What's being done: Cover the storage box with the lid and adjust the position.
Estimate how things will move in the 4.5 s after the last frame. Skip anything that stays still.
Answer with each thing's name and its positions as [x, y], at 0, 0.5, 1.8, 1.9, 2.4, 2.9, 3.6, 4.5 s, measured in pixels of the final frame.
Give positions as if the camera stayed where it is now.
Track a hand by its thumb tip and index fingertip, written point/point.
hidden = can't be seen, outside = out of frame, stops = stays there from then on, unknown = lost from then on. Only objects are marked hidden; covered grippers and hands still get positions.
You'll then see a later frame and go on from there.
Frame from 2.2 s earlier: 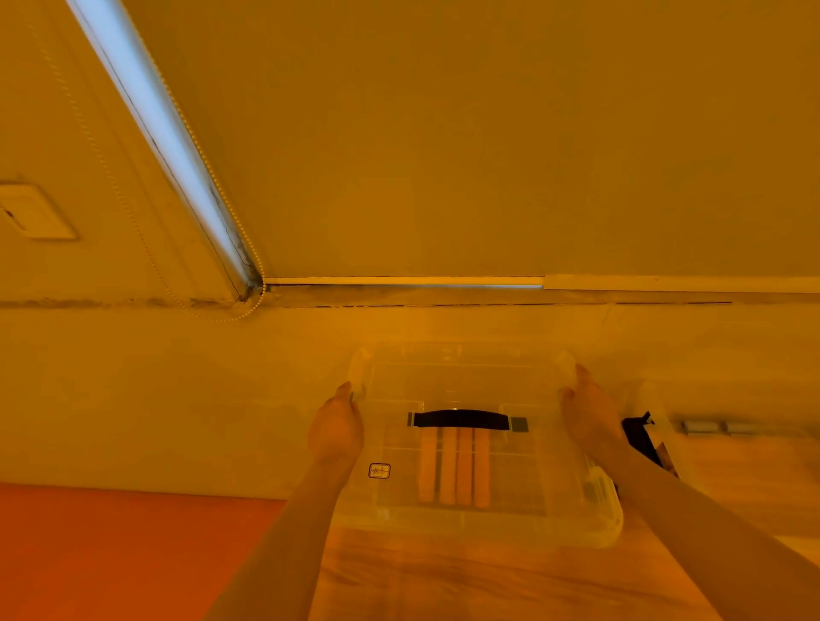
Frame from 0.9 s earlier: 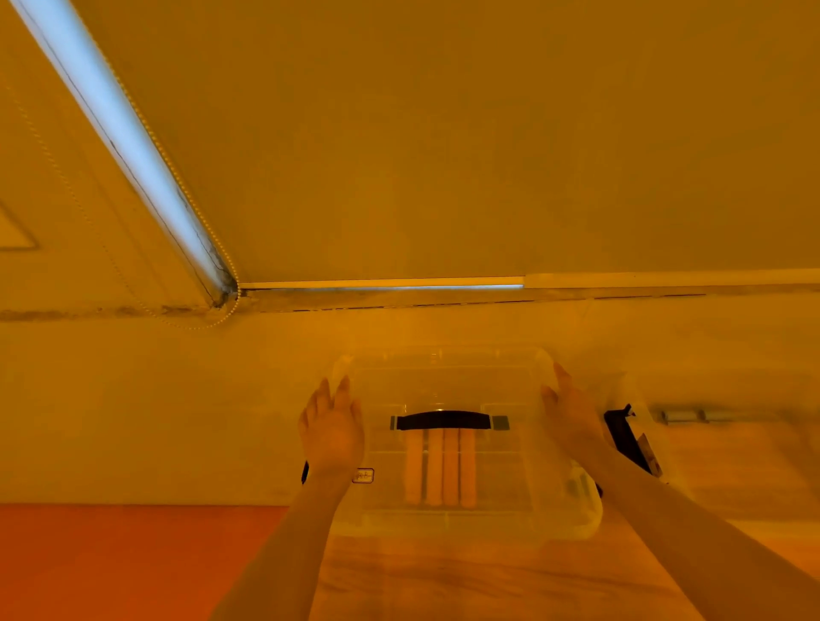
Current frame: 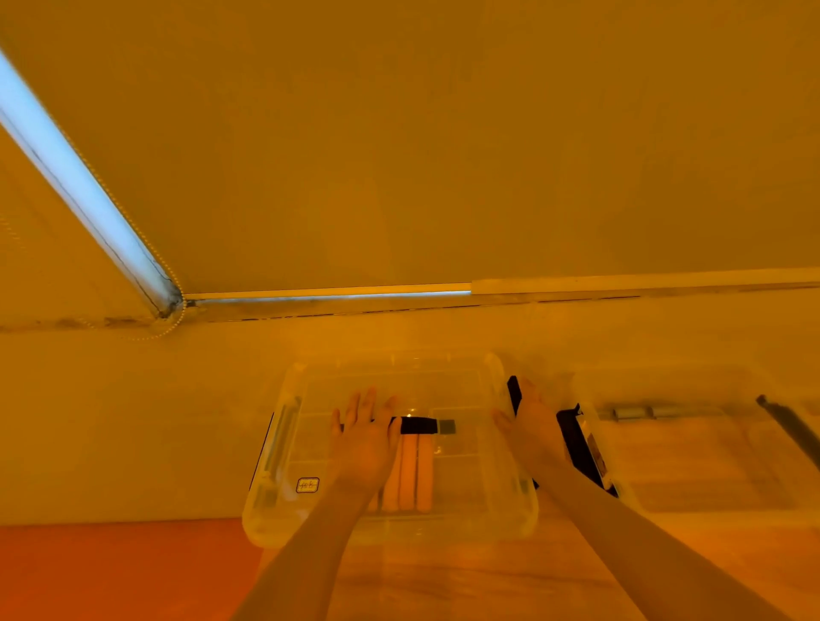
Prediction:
left hand: [399, 409]/[391, 388] [399, 414]/[392, 387] [396, 413]/[391, 387] [394, 411]/[391, 388] [268, 420]/[261, 392] [282, 427]/[271, 402] [282, 426]/[271, 391] [285, 424]/[273, 387]
right hand: [492, 411]/[514, 380] [494, 395]/[510, 381] [488, 390]/[511, 366] [475, 388]/[495, 356] [315, 430]/[333, 427] [320, 438]/[340, 440] [326, 433]/[350, 436] [339, 429]/[358, 438]

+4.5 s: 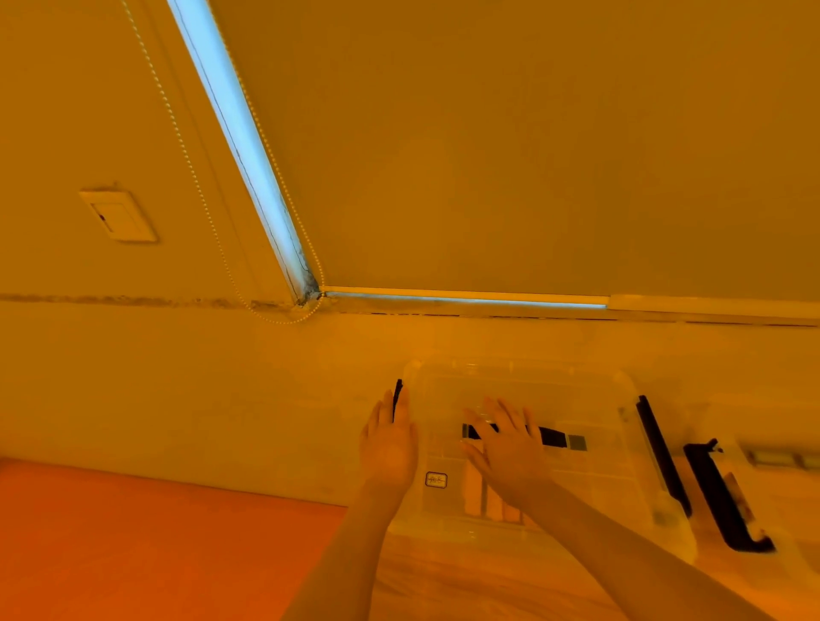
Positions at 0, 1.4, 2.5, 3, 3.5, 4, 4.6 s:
left hand: [411, 417]/[401, 380] outside outside outside outside outside outside
right hand: [465, 429]/[474, 442] outside outside outside outside outside outside

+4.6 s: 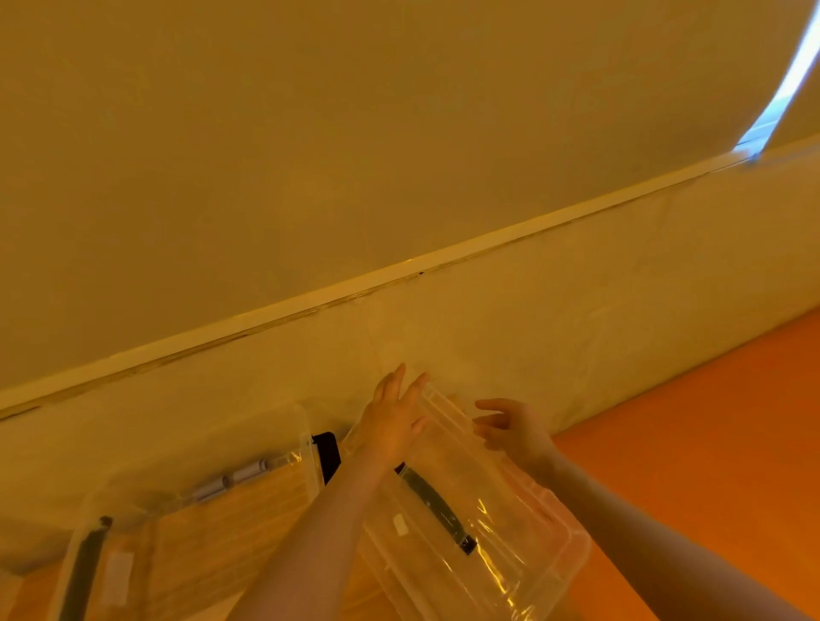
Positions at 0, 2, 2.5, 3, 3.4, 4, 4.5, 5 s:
smaller clear plastic lid with black handle: [446, 512] hidden [432, 495] [207, 539] [125, 548] [163, 541] [177, 536] [181, 542]

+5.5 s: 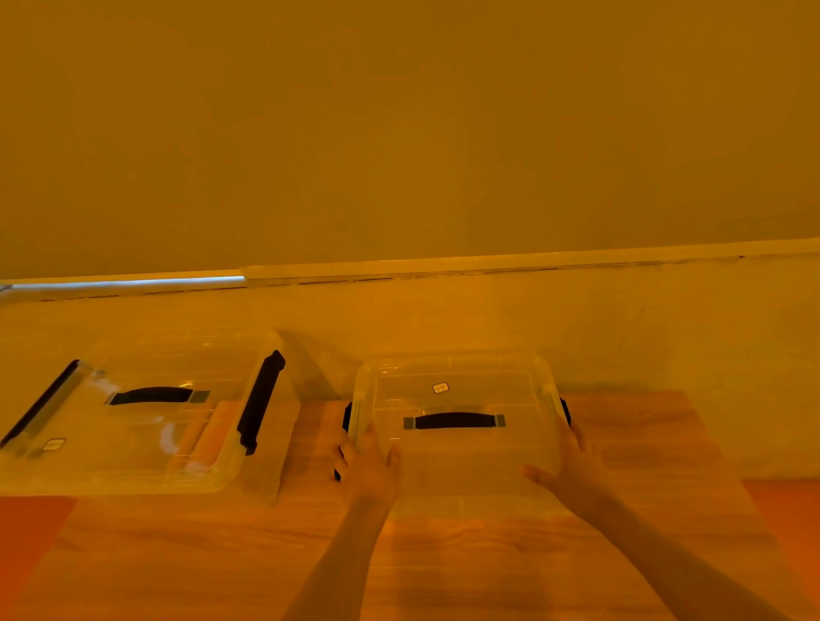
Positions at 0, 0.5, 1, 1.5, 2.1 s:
left hand: [396, 442]/[365, 417] [413, 433]/[395, 395] stops
right hand: [520, 467]/[557, 410] [534, 412]/[560, 414] [542, 414]/[576, 415] [550, 414]/[566, 420] [552, 411]/[564, 422]

